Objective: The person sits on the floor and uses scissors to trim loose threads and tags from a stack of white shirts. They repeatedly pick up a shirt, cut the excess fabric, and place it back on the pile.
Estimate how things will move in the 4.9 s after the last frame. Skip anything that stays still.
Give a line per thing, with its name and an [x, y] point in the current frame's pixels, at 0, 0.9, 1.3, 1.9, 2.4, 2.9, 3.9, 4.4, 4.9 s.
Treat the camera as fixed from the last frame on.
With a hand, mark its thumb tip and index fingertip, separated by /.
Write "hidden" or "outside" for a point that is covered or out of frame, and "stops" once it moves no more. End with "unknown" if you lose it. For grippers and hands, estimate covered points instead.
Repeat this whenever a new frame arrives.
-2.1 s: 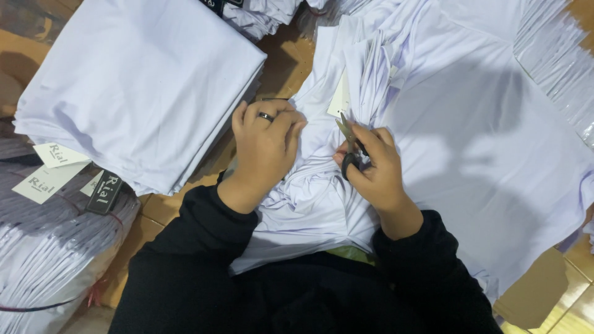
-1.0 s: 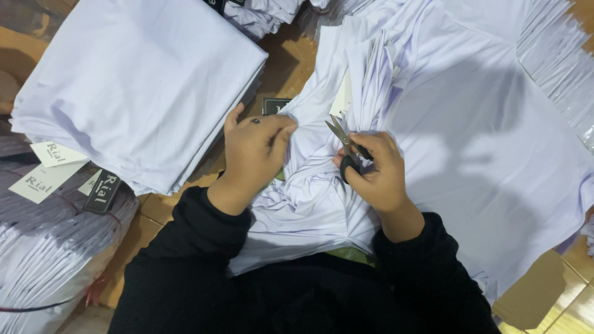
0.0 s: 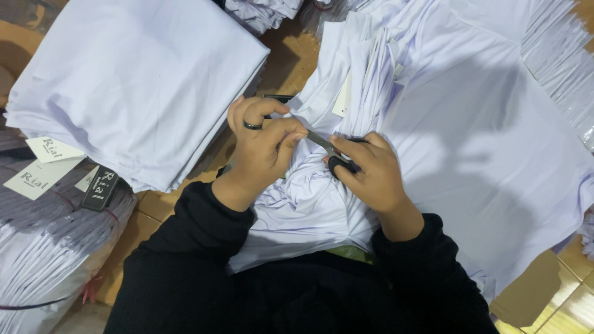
black-handled scissors: [334, 153] [423, 180] [375, 155] [349, 150] [334, 154] [333, 152] [331, 153] [368, 148] [367, 148]
left hand: [302, 130]/[297, 133] [333, 173]/[340, 169] [305, 126]/[310, 113] [296, 117]/[296, 119] [292, 115]/[293, 119] [300, 119]/[302, 122] [300, 125]/[299, 128] [281, 130]/[283, 114] [289, 124]/[291, 121]
right hand: [336, 160]/[329, 137] [406, 208]/[433, 150] [357, 172]/[363, 122] [340, 162]/[352, 139] [331, 168]/[335, 144] [337, 161]/[336, 144] [333, 165]/[336, 147] [348, 154]/[361, 134] [347, 154]/[359, 136]

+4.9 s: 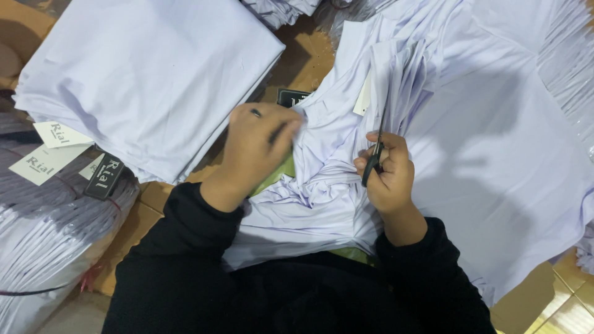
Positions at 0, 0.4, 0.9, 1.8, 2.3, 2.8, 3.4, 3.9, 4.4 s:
black-handled scissors: [377, 150] [375, 149] [376, 147] [371, 149] [331, 160] [329, 159] [372, 147] [353, 151] [338, 155]
left hand: [301, 123]/[304, 119] [301, 121]/[298, 123] [272, 114]/[273, 101] [292, 129]/[296, 127] [286, 134]/[287, 136] [294, 140]/[291, 141] [313, 133]/[314, 120] [309, 122]/[308, 122] [303, 119]/[302, 122]
right hand: [356, 156]/[370, 138] [355, 157]/[368, 138] [356, 154]/[369, 135] [353, 154]/[366, 136] [335, 175]/[326, 147] [337, 171]/[327, 146] [353, 153]/[363, 129] [341, 161]/[347, 137] [341, 171]/[336, 142]

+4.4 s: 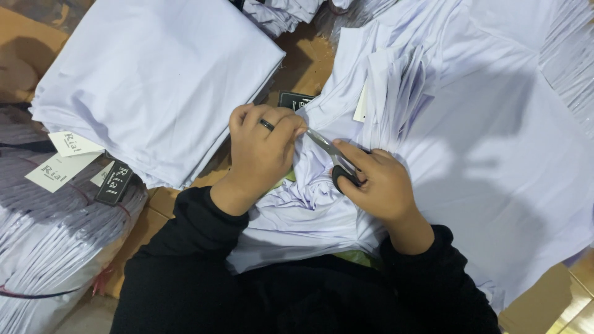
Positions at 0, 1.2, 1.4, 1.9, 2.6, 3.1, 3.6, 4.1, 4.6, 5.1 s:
black-handled scissors: [338, 158] [364, 145] [362, 147] [384, 164] [400, 161] [405, 204] [388, 170] [383, 170] [356, 161] [341, 161]
left hand: [302, 124]/[302, 127] [276, 102]/[275, 100] [264, 95]/[277, 86] [319, 131]/[308, 121] [299, 133]/[295, 105] [346, 168]/[342, 160] [311, 139]/[318, 132] [311, 130]/[312, 124] [303, 122]/[301, 127] [304, 130]/[303, 133]
right hand: [342, 174]/[336, 145] [349, 158]/[360, 138] [349, 158]/[360, 138] [371, 161]/[376, 140] [383, 177]/[382, 138] [380, 223]/[389, 178] [361, 190]/[360, 151] [357, 187]/[357, 152] [345, 173]/[351, 140] [344, 175]/[349, 152]

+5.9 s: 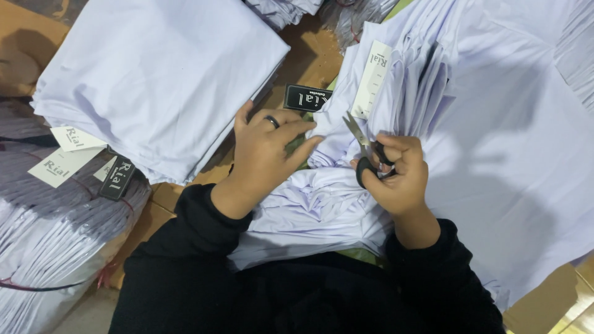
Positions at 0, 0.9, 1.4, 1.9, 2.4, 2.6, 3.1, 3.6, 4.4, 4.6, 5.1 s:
black-handled scissors: [367, 150] [365, 149] [357, 151] [344, 156] [344, 159] [344, 158] [356, 154] [430, 191] [421, 147] [404, 161] [361, 163]
left hand: [317, 138]/[313, 130] [311, 129]/[312, 122] [313, 129]/[315, 128] [306, 131]/[310, 129] [306, 126]/[307, 133] [304, 123]/[305, 135] [284, 123]/[275, 127] [341, 155]/[336, 149] [328, 142]/[331, 139] [320, 134]/[318, 132] [314, 132]/[311, 137]
right hand: [359, 161]/[380, 138] [359, 168]/[369, 139] [355, 170]/[364, 142] [352, 173]/[355, 149] [348, 172]/[349, 147] [345, 172]/[347, 147] [351, 168]/[361, 141] [420, 216]/[437, 164] [406, 161]/[404, 129] [381, 168]/[400, 136] [364, 181]/[366, 156]

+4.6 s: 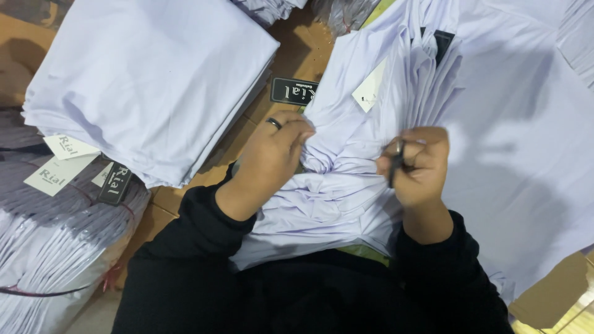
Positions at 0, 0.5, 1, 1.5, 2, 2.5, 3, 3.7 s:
black-handled scissors: [398, 156] [355, 159] [363, 154] [376, 145] [354, 158] [351, 161] [346, 158] [378, 152]
left hand: [312, 131]/[310, 128] [305, 130]/[302, 134] [308, 134]/[308, 135] [313, 137]/[316, 136] [306, 130]/[304, 135] [305, 128]/[301, 134] [312, 133]/[303, 140] [274, 130]/[279, 135]
right hand: [375, 163]/[393, 130] [359, 176]/[360, 151] [354, 174]/[361, 140] [363, 161]/[380, 133] [355, 175]/[355, 146] [356, 175]/[356, 152] [355, 170]/[351, 150] [370, 161]/[383, 135]

